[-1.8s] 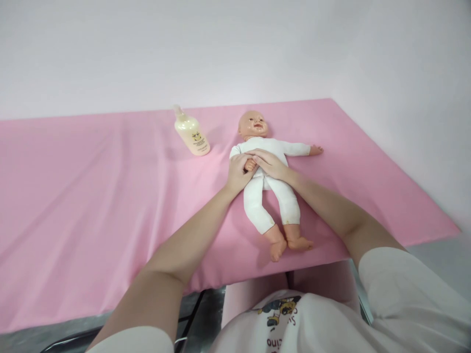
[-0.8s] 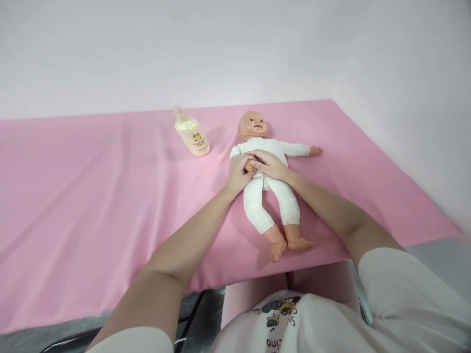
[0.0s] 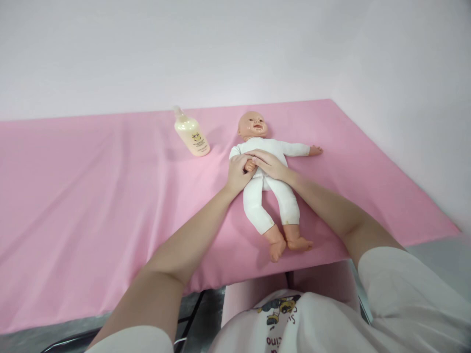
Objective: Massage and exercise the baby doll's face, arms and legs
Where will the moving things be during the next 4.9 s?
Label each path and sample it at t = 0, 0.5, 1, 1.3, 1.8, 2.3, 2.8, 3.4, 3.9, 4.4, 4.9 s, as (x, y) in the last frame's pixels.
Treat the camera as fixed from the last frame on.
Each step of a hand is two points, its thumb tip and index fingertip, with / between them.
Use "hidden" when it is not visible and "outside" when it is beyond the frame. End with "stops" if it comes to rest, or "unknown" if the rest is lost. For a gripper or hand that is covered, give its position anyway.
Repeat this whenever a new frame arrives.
right hand: (249, 159)/(242, 159) (249, 162)/(242, 161) (247, 168)/(241, 159) (249, 160)/(241, 158) (246, 168)/(242, 160) (247, 165)/(243, 161) (250, 158)/(242, 159) (246, 169)/(243, 162) (250, 157)/(242, 160) (250, 158)/(242, 161) (246, 173)/(243, 160)

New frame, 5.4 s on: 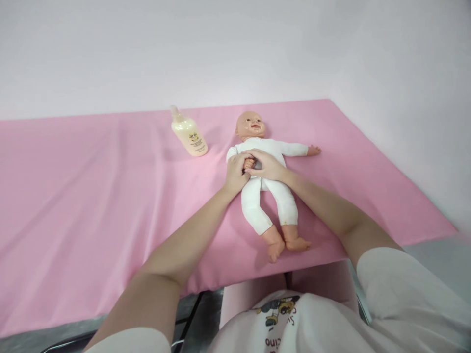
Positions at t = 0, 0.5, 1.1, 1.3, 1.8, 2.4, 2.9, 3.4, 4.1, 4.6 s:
right hand: (246, 170)/(241, 161) (244, 172)/(240, 160) (246, 167)/(239, 152) (246, 166)/(239, 152) (246, 164)/(240, 153) (248, 162)/(241, 158) (249, 158)/(241, 161) (248, 159)/(241, 160) (246, 164)/(241, 159) (244, 171)/(241, 159)

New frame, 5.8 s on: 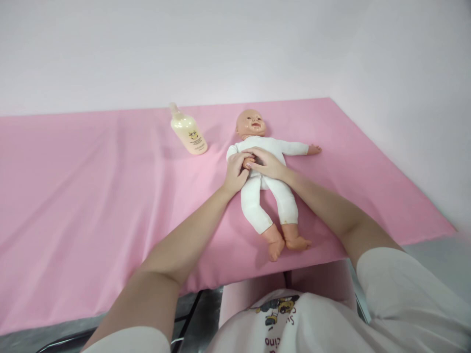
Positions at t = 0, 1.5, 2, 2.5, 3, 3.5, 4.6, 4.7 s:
left hand: (248, 168)/(253, 160) (248, 168)/(253, 158) (255, 162)/(252, 158) (251, 166)/(252, 159) (251, 167)/(252, 158) (254, 164)/(252, 159) (250, 168)/(252, 160) (251, 168)/(252, 160)
right hand: (245, 164)/(240, 157) (250, 155)/(240, 156) (249, 155)/(240, 156) (244, 170)/(239, 156) stops

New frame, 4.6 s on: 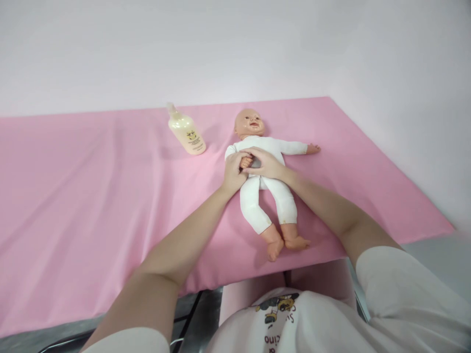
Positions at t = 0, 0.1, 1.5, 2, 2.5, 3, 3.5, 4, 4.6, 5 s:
left hand: (249, 167)/(251, 160) (250, 167)/(251, 159) (250, 164)/(251, 159) (250, 165)/(251, 159) (250, 167)/(250, 160) (249, 164)/(250, 159) (254, 164)/(251, 158) (247, 159)/(252, 161) (242, 158)/(252, 161) (251, 160)/(252, 160)
right hand: (243, 170)/(238, 156) (243, 170)/(238, 156) (244, 165)/(239, 157) (244, 167)/(239, 157) (242, 171)/(238, 156) (243, 170)/(238, 157) (245, 160)/(239, 157) (246, 156)/(238, 156) (245, 159)/(239, 157) (248, 155)/(239, 157)

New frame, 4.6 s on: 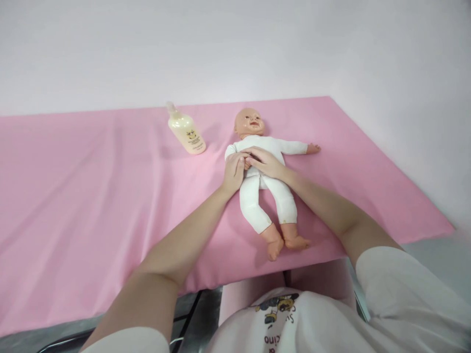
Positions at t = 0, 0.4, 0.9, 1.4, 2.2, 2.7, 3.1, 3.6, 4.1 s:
left hand: (242, 158)/(252, 161) (251, 159)/(252, 160) (255, 163)/(252, 159) (254, 162)/(251, 159) (241, 157)/(252, 159) (241, 157)/(251, 158) (242, 156)/(253, 160) (245, 156)/(249, 165) (252, 162)/(250, 163)

